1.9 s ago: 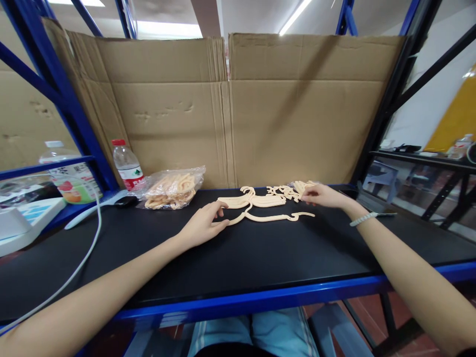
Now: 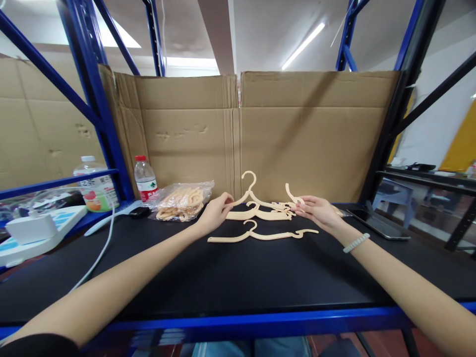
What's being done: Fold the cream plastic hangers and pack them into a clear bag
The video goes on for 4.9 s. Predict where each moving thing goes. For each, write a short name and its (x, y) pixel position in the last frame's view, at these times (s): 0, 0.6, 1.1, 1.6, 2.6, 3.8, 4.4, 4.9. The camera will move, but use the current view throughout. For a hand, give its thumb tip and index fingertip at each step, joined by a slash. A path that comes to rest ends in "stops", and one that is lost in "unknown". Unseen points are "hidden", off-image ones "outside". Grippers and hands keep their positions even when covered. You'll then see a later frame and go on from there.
cream plastic hanger: (254, 197) (250, 213) (251, 220) (253, 221) (243, 209) (257, 235) (258, 230) (258, 230)
cream hanger end piece: (292, 196) (296, 200) (294, 210) (290, 208) (300, 203) (306, 230) (306, 226) (306, 226)
left hand: (231, 206)/(233, 203) (225, 225)/(230, 225) (227, 228)/(231, 227) (226, 229)/(232, 228) (222, 223)/(228, 221) (228, 240)/(234, 239) (239, 244)/(242, 227) (239, 242)/(238, 222)
right hand: (295, 204)/(297, 200) (289, 219)/(290, 216) (285, 223)/(291, 224) (283, 225)/(288, 223) (296, 206)/(292, 203) (299, 229)/(301, 229) (268, 250)/(264, 226) (268, 240)/(264, 224)

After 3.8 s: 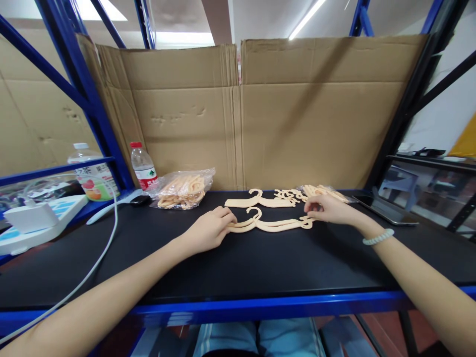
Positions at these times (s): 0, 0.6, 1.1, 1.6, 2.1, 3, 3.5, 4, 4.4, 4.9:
cream plastic hanger: hidden hidden hidden hidden (262, 199) (262, 199) (263, 199) (258, 190) (255, 188) (254, 198)
cream hanger end piece: hidden hidden hidden hidden (308, 192) (296, 178) (309, 185) (306, 187) (305, 183) (308, 187)
left hand: (231, 227)/(237, 226) (242, 231)/(245, 214) (242, 229)/(240, 209) (234, 219)/(235, 208) (234, 221)/(236, 212) (231, 207)/(234, 203) (237, 202)/(239, 204) (237, 195)/(238, 195) (235, 201)/(238, 198) (233, 215)/(233, 214)
right hand: (304, 216)/(305, 215) (272, 236)/(268, 213) (272, 227)/(267, 211) (314, 193)/(309, 194) (303, 195)/(307, 200) (309, 180)/(310, 183) (303, 182)/(303, 184) (301, 188)/(298, 185) (300, 184)/(295, 181) (292, 200)/(291, 200)

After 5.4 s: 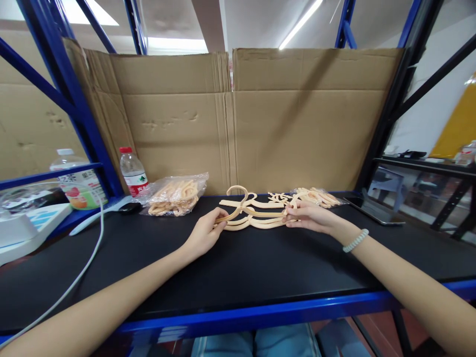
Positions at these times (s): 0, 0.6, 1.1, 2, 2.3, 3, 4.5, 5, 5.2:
cream plastic hanger: (250, 211) (250, 214) (248, 213) (250, 215) (250, 209) (249, 208) (255, 221) stops
cream hanger end piece: (293, 202) (292, 203) (293, 200) (290, 197) (295, 195) (308, 198) (303, 212) stops
left hand: (227, 221)/(228, 221) (227, 222)/(228, 221) (224, 221)/(227, 219) (226, 222)/(229, 222) (227, 222)/(230, 222) (222, 218)/(224, 218) (223, 231)/(228, 229) (221, 217)/(226, 213) (226, 212)/(229, 207)
right hand: (287, 212)/(289, 212) (286, 216)/(289, 218) (285, 216)/(286, 214) (283, 215)/(286, 215) (280, 213)/(285, 211) (299, 201)/(296, 198) (300, 207)/(302, 210) (301, 196)/(298, 197) (300, 196)/(300, 198)

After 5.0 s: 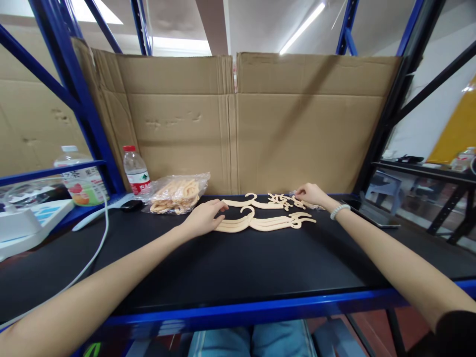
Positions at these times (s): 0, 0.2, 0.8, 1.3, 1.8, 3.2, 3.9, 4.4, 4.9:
cream plastic hanger: (256, 203) (256, 203) (256, 205) (256, 202) (248, 185) (249, 214) (249, 214) (247, 207) (245, 204)
left hand: (222, 217)/(226, 213) (227, 212)/(230, 208) (232, 207)/(235, 207) (233, 202)/(235, 204) (227, 194)/(229, 192) (225, 223)/(228, 222) (223, 222)/(227, 222) (226, 222)/(229, 222) (221, 217)/(225, 216)
right hand: (300, 198)/(297, 199) (299, 198)/(299, 200) (296, 206)/(300, 203) (294, 205)/(299, 206) (290, 197)/(298, 198) (283, 214)/(288, 215) (282, 214)/(285, 215) (282, 207)/(284, 207) (299, 210)/(297, 208)

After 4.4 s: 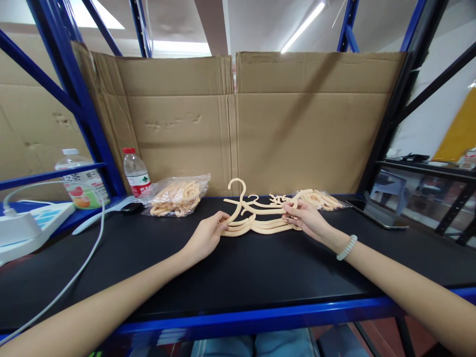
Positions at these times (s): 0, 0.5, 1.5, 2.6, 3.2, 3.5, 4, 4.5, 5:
cream plastic hanger: (248, 208) (246, 205) (257, 219) stops
cream plastic hanger: (258, 204) (258, 204) (258, 204) (258, 204) (258, 204) (257, 204) (259, 191) (252, 204) (252, 214)
cream hanger end piece: (298, 197) (306, 202) (302, 214) (301, 212) (301, 212) (301, 212) (301, 212) hidden hidden
cream hanger end piece: hidden hidden hidden hidden (300, 197) (301, 184) (308, 175) (300, 199) (298, 204)
left hand: (227, 224)/(230, 224) (222, 219)/(226, 218) (224, 230)/(228, 233) (224, 234)/(232, 231) (227, 203)/(231, 203) (236, 202)/(237, 202) (237, 188)/(237, 189) (228, 213)/(232, 212) (227, 224)/(229, 221)
right hand: (284, 208)/(286, 207) (302, 211)/(299, 208) (307, 227)/(308, 225) (303, 204)/(305, 206) (308, 197)/(309, 202) (309, 187)/(310, 192) (303, 181)/(307, 186) (289, 205)/(290, 206) (288, 212)/(292, 213)

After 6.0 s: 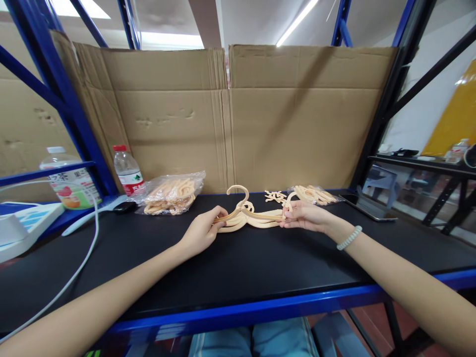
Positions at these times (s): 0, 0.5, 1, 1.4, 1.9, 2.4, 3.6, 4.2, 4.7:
cream plastic hanger: (249, 213) (247, 210) (243, 202) (243, 201) (252, 214) (253, 212) (258, 209) stops
cream hanger end piece: (290, 199) (292, 196) (293, 196) (301, 197) (302, 208) (301, 207) stops
left hand: (223, 222)/(227, 219) (223, 220)/(226, 219) (223, 218)/(226, 214) (218, 214)/(221, 214) (222, 237)/(223, 239) (222, 229)/(225, 231) (235, 229)/(236, 214) (244, 224)/(243, 210) (243, 223)/(243, 210)
right hand: (282, 218)/(287, 215) (279, 215)/(285, 211) (285, 199)/(286, 200) (294, 205)/(292, 202) (304, 228)/(304, 224) (297, 221)/(299, 219) (263, 231)/(262, 211) (271, 224)/(270, 206) (271, 225)/(270, 206)

